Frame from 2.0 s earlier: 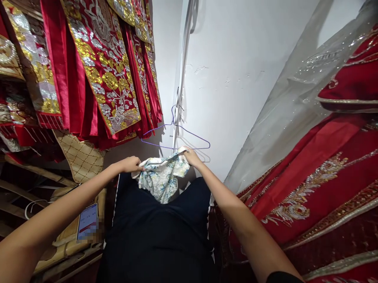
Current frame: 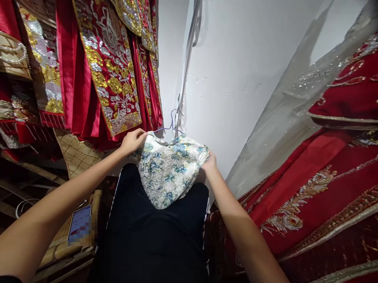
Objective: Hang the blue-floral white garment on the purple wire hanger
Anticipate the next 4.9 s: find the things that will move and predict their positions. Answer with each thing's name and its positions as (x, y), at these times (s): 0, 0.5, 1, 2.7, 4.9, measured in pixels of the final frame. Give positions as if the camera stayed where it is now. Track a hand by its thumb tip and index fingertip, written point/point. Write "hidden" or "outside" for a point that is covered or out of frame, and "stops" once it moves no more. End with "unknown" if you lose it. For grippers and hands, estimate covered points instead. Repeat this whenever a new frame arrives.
blue-floral white garment: (168, 169) (158, 179) (162, 166) (167, 165) (180, 181)
purple wire hanger: (174, 135) (141, 135) (177, 139) (172, 138) (172, 138)
left hand: (148, 134)/(147, 136) (149, 125)/(155, 131) (156, 143)/(162, 148) (167, 193)/(167, 197) unknown

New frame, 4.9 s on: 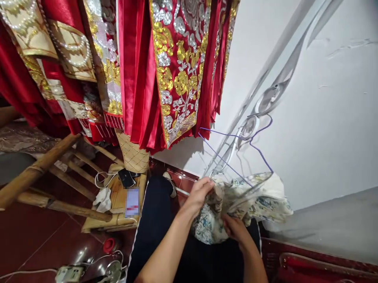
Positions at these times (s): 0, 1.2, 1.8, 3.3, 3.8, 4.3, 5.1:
blue-floral white garment: (233, 206) outside (207, 201) (248, 208) (242, 201) (288, 208) (249, 220)
purple wire hanger: (241, 153) (241, 153) (241, 153) (247, 155) (244, 151) (319, 145) (238, 164)
right hand: (219, 215)/(224, 228) (281, 256)/(258, 239) (244, 183)/(237, 176) (323, 208)/(310, 204) unknown

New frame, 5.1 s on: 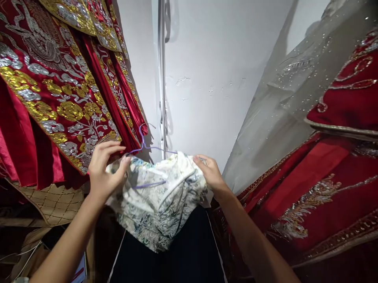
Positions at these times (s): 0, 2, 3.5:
blue-floral white garment: (161, 200) (173, 181) (175, 184)
purple wire hanger: (146, 160) (160, 148) (168, 159)
left hand: (129, 162)/(127, 155) (168, 161)/(159, 158) (145, 152)/(147, 149)
right hand: (193, 158)/(190, 160) (179, 200)/(179, 207) (225, 185)/(226, 189)

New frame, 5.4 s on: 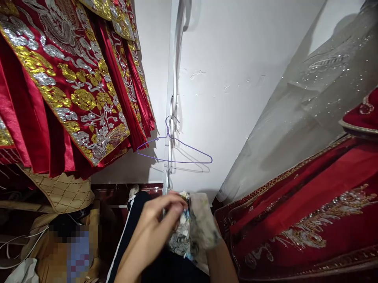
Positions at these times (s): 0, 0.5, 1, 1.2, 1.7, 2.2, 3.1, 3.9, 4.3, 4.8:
blue-floral white garment: (194, 226) (189, 221) (186, 217) (176, 193) (160, 197) (165, 194) (174, 188) (179, 177) (135, 224) (168, 182)
purple wire hanger: (172, 149) (172, 149) (172, 149) (172, 149) (172, 149) (181, 152) (175, 146) (163, 136) (146, 159) (188, 142)

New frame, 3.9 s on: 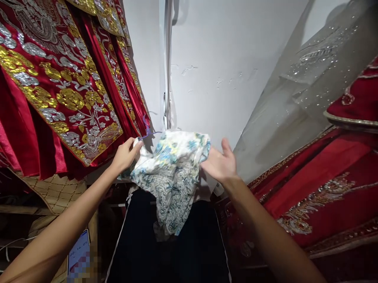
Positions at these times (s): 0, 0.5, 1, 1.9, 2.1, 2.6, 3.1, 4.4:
blue-floral white garment: (172, 175) (128, 222) (163, 179) (160, 183) (162, 184) (159, 177) (160, 180) (172, 191)
purple wire hanger: (151, 134) (125, 157) (178, 139) (163, 149) stops
left hand: (141, 145)/(139, 148) (137, 135)/(161, 149) unknown
right hand: (221, 141)/(192, 144) (175, 184)/(171, 154) (198, 163)/(203, 139) (165, 206)/(166, 211) (164, 207)/(166, 211) (162, 214)/(165, 221) (176, 167)/(173, 175) (159, 200)/(157, 210)

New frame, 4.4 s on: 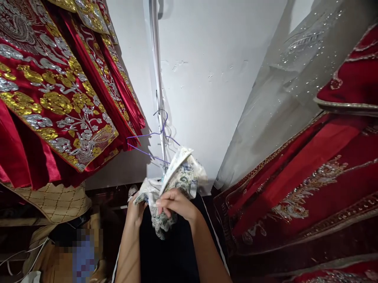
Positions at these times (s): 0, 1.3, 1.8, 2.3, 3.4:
blue-floral white garment: (171, 187) (179, 199) (172, 227) (160, 190) (167, 188)
purple wire hanger: (158, 146) (158, 146) (158, 146) (158, 146) (173, 147)
right hand: (159, 198)/(158, 208) (170, 184)/(165, 185) unknown

